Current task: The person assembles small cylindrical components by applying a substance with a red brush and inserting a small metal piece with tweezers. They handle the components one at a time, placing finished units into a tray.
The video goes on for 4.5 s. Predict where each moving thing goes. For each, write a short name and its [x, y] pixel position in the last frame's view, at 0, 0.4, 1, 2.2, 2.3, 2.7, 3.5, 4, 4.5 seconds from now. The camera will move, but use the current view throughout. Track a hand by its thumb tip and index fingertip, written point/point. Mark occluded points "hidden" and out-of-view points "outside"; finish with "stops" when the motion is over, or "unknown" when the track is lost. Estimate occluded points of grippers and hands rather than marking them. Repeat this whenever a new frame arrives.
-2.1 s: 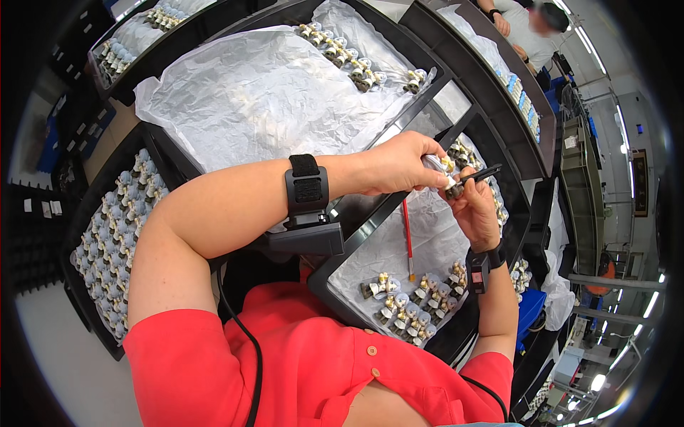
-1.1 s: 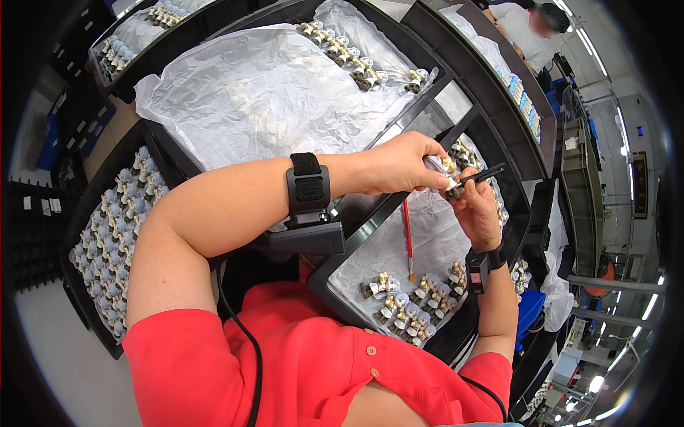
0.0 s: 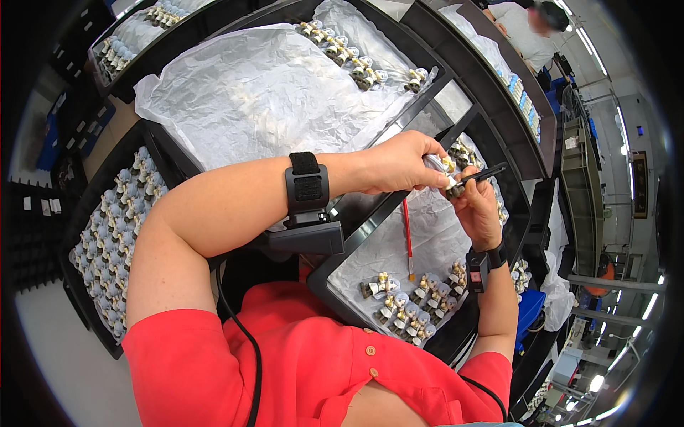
small white and gold figurine: [444, 172] [444, 172] [444, 173] [423, 157] [424, 157] [426, 151] [418, 138] [420, 141] [422, 147]
black pen-like tool: [484, 173] [484, 173] [485, 175] [519, 222] [515, 221] [539, 223] [480, 185] [465, 205] [465, 205]
red brush: [407, 235] [407, 235] [407, 235] [407, 235] [407, 235] [407, 235] [407, 235] [408, 233] [509, 191]
left hand: [448, 185]/[448, 170] [447, 185]/[448, 171] [450, 185]/[449, 171] [432, 149]/[424, 148] [433, 152]/[422, 146] [433, 168]/[431, 145] [429, 138]/[425, 130] [426, 129]/[426, 138] [429, 132]/[430, 144]
right hand: [473, 181]/[465, 174] [474, 182]/[466, 174] [473, 181]/[466, 174] [451, 179]/[459, 174] [447, 180]/[455, 175] [475, 175]/[479, 173] [433, 192]/[434, 205] [404, 224]/[414, 214] [490, 184]/[486, 182]

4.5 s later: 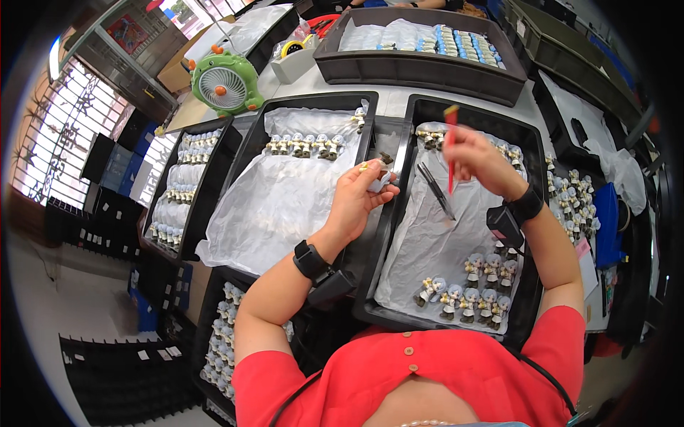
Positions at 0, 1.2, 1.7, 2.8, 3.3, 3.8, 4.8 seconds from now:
small white and gold figurine: [379, 174] [386, 181] [393, 184] [403, 192] stops
red brush: [451, 149] [436, 179] [466, 136] [442, 174] [452, 168] [443, 166] [436, 168]
left hand: [372, 161]/[385, 166] [384, 168]/[392, 177] [393, 176]/[401, 177] [408, 199]/[411, 183] stops
right hand: [449, 153]/[447, 153] [423, 183]/[428, 172] [465, 134]/[467, 128] [420, 182]/[436, 174] [429, 176]/[440, 167] [424, 177]/[435, 169] [421, 179]/[430, 170]

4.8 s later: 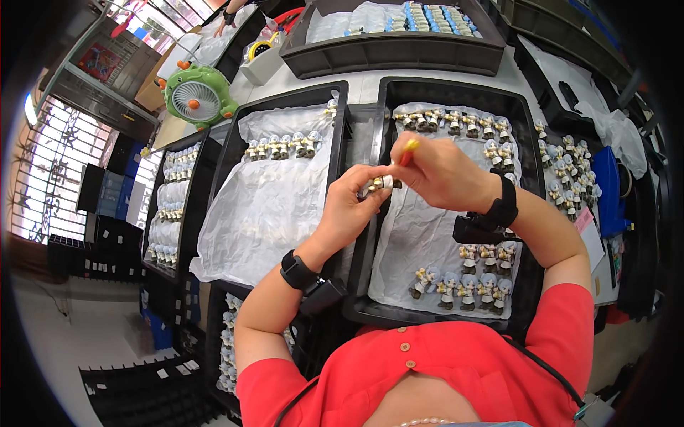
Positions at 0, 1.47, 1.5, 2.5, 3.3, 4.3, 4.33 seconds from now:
small white and gold figurine: [379, 185] [380, 173] [380, 174] [319, 159] [324, 113] [313, 117] [313, 117]
black pen-like tool: hidden [416, 164] [415, 163] [556, 212] hidden hidden hidden
left hand: [389, 191]/[389, 176] [372, 166]/[387, 158] [372, 167]/[387, 160] [326, 160]/[324, 139] [324, 107]/[317, 105] [383, 177]/[393, 161] [394, 191]/[404, 173]
right hand: [396, 169]/[404, 159] [429, 180]/[436, 176] [427, 181]/[434, 178] [564, 194]/[571, 187] [488, 208]/[489, 194] [437, 128]/[437, 114] [438, 130]/[436, 115]

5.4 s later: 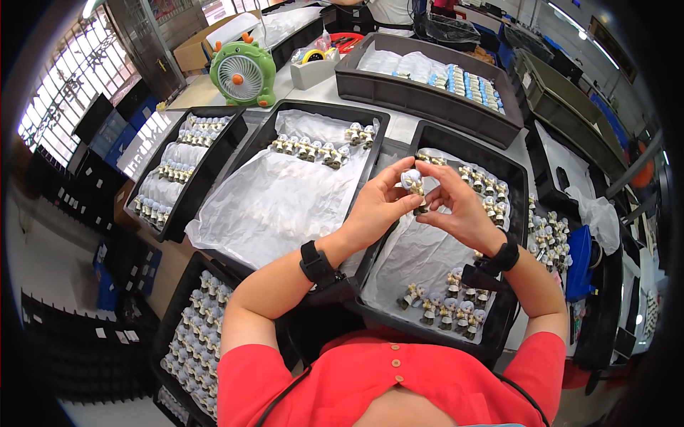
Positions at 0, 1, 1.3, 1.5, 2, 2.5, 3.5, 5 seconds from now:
left hand: [421, 200]/[414, 161] [416, 211]/[406, 164] [413, 202]/[410, 172] [414, 200]/[414, 172] [410, 193]/[411, 173] [418, 204]/[421, 180] [402, 182]/[417, 171] [405, 190]/[405, 177]
right hand: [423, 218]/[419, 166] [413, 221]/[414, 174] [414, 223]/[419, 172] [414, 223]/[421, 174] [413, 223]/[424, 174] [419, 213]/[422, 184] [409, 224]/[421, 179] [419, 205]/[413, 211]

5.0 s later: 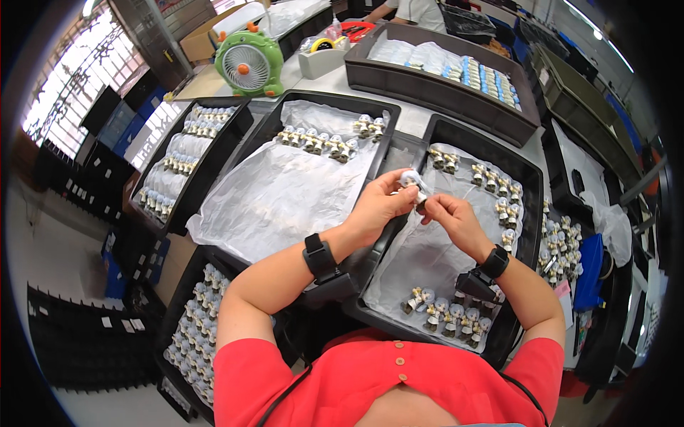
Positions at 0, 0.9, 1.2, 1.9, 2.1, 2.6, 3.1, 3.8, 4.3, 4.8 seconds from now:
small white and gold figurine: [414, 188] [366, 147] [372, 151] [364, 157] stops
small white and gold figurine: [418, 300] [418, 300] [418, 300] [418, 300] [418, 300] [418, 300] [421, 239] [424, 183] [427, 190] [426, 191]
white tissue paper sheet: [278, 199] [278, 199] [278, 199] [286, 203] [284, 201] [295, 210] stops
left hand: [415, 188]/[415, 174] [370, 150]/[365, 144] [370, 157]/[365, 150] [264, 254]/[249, 209] [250, 250]/[241, 229] [310, 224]/[303, 194] [417, 221]/[421, 191] [422, 201]/[416, 163] [417, 186]/[418, 166] [413, 181]/[415, 171]
right hand: [429, 204]/[422, 210] [431, 215]/[425, 207] [434, 214]/[429, 206] [428, 217]/[423, 209] [428, 211]/[422, 203] [437, 289]/[433, 265] [422, 241]/[405, 217] [428, 202]/[429, 164] [421, 218]/[426, 166] [424, 219]/[421, 168]

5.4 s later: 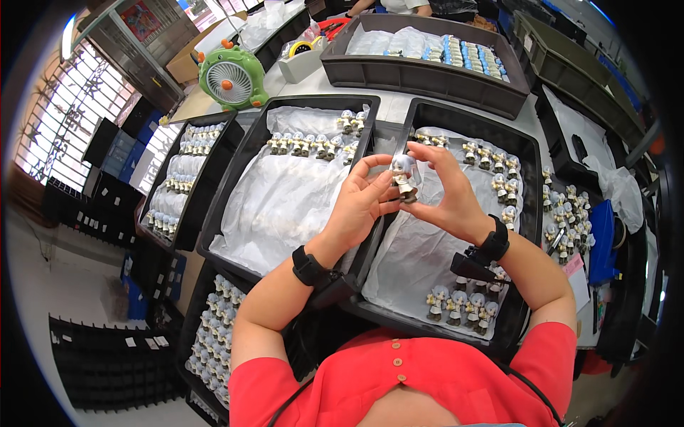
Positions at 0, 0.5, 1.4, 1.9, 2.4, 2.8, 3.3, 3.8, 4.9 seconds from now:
small white and gold figurine: [404, 178] [401, 180] [401, 178] [322, 114] [335, 120] stops
small white and gold figurine: [499, 188] [499, 188] [499, 188] [499, 188] [499, 188] [499, 188] [495, 179] [430, 173] [406, 177]
left hand: [388, 170]/[394, 162] [393, 171]/[418, 167] [385, 164]/[411, 158] [329, 115]/[323, 107] [338, 121]/[332, 113] [340, 113]/[329, 103] [422, 193]/[428, 177] [413, 184]/[412, 159] [402, 177]/[402, 153]
right hand: [411, 203]/[413, 147] [407, 210]/[411, 150] [408, 208]/[412, 144] [411, 191]/[411, 149] [425, 181]/[420, 154] [441, 161]/[438, 144] [494, 173]/[493, 163] [437, 181]/[436, 153] [414, 206]/[408, 150]

